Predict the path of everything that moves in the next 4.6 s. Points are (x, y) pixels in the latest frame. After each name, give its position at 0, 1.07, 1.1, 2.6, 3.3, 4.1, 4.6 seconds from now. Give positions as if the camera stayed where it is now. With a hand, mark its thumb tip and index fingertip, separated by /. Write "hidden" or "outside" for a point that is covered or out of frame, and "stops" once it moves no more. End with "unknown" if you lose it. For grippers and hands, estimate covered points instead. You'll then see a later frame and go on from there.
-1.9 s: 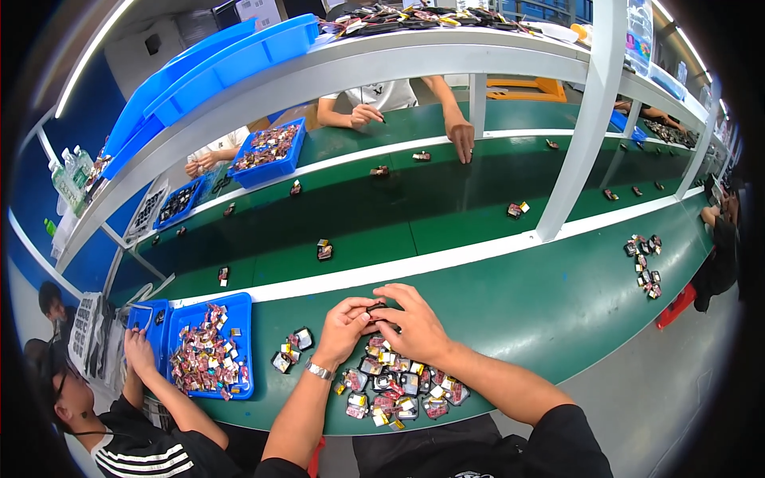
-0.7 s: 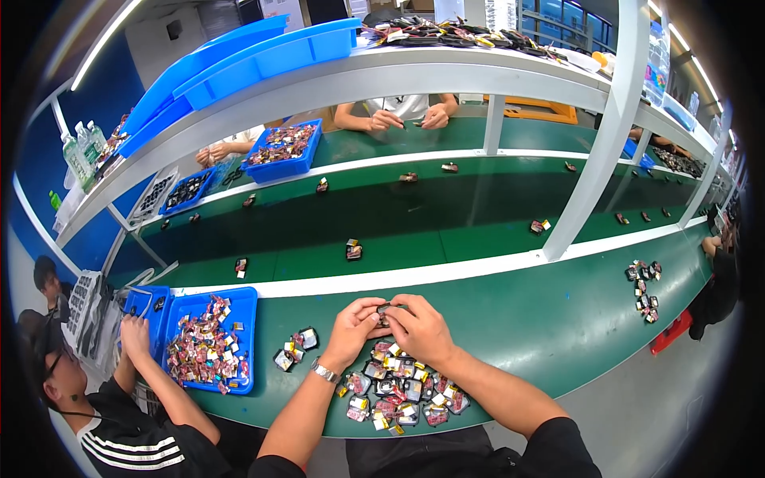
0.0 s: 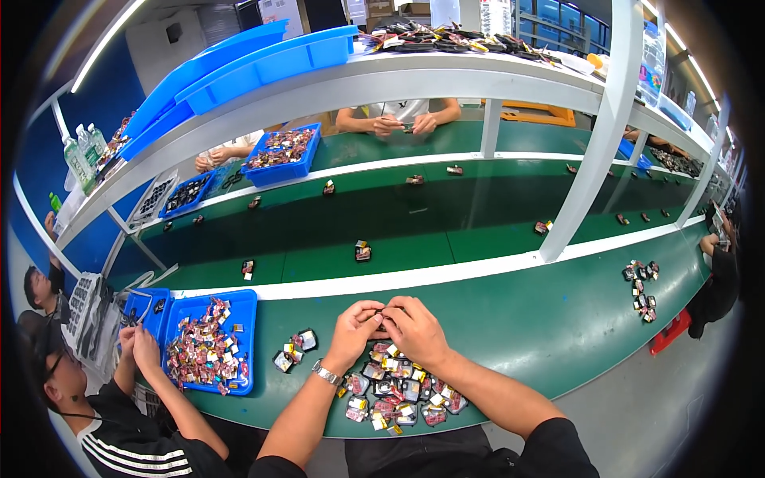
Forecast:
black module with red circuit board: (381, 317) (436, 227) (428, 226) (483, 233) stops
black module with red circuit board: (362, 251) (362, 251) (362, 251) (379, 317) (414, 325) (412, 318) (347, 312)
left hand: (378, 316)/(383, 307) (364, 310)/(368, 304) (365, 309)/(369, 303) (386, 317)/(394, 306) (372, 328)/(371, 305) (369, 326)/(371, 310) (381, 321)/(389, 307)
right hand: (388, 320)/(388, 311) (429, 234)/(438, 227) (417, 235)/(430, 226) (399, 328)/(396, 319) (381, 328)/(388, 326) (378, 333)/(379, 326) (392, 326)/(391, 319)

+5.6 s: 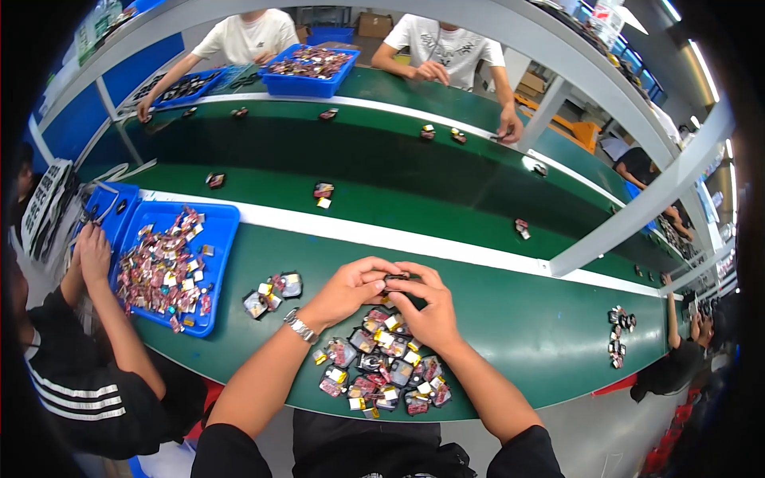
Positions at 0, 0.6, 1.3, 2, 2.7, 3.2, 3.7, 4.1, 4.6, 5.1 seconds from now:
black module with red circuit board: (396, 282) (398, 277) (414, 277) (401, 284) (410, 283) (395, 277) stops
left hand: (385, 283)/(396, 272) (377, 281)/(387, 270) (389, 279)/(396, 268) (364, 268)/(368, 256) (387, 280)/(394, 267) (387, 280)/(394, 269) (388, 287)/(395, 269) (377, 285)/(383, 267) (369, 280)/(376, 262) (371, 281)/(378, 261)
right hand: (396, 297)/(391, 283) (391, 292)/(385, 280) (401, 290)/(398, 280) (381, 282)/(387, 282) (397, 290)/(401, 276) (398, 282)/(401, 274) (402, 283)/(404, 275) (393, 286)/(391, 275) stops

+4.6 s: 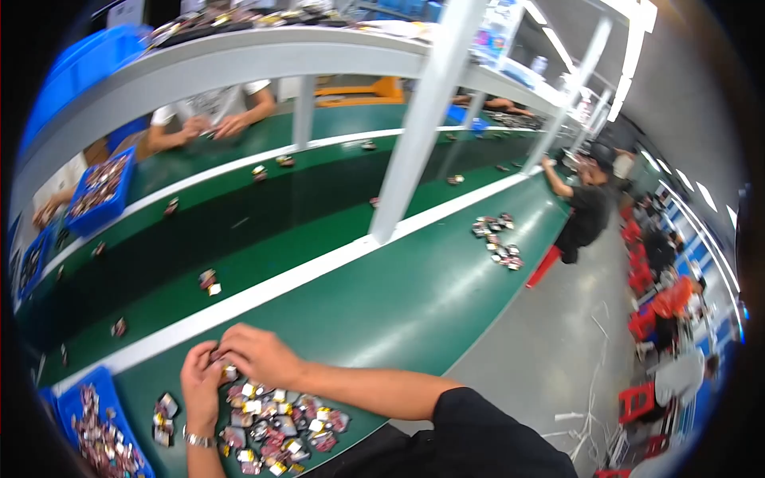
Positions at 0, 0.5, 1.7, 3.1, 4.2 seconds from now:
black module with red circuit board: (219, 355) (216, 355) (256, 258) (295, 247) (295, 247)
black module with red circuit board: (209, 281) (209, 281) (209, 281) (252, 341) (261, 316)
left hand: (218, 364)/(213, 344) (220, 363)/(215, 342) (197, 361)/(190, 347) (209, 350)/(216, 343) outside
right hand: (230, 357)/(224, 351) (232, 358)/(224, 351) (247, 263)/(250, 253) (247, 365)/(235, 324) (252, 339)/(249, 305)

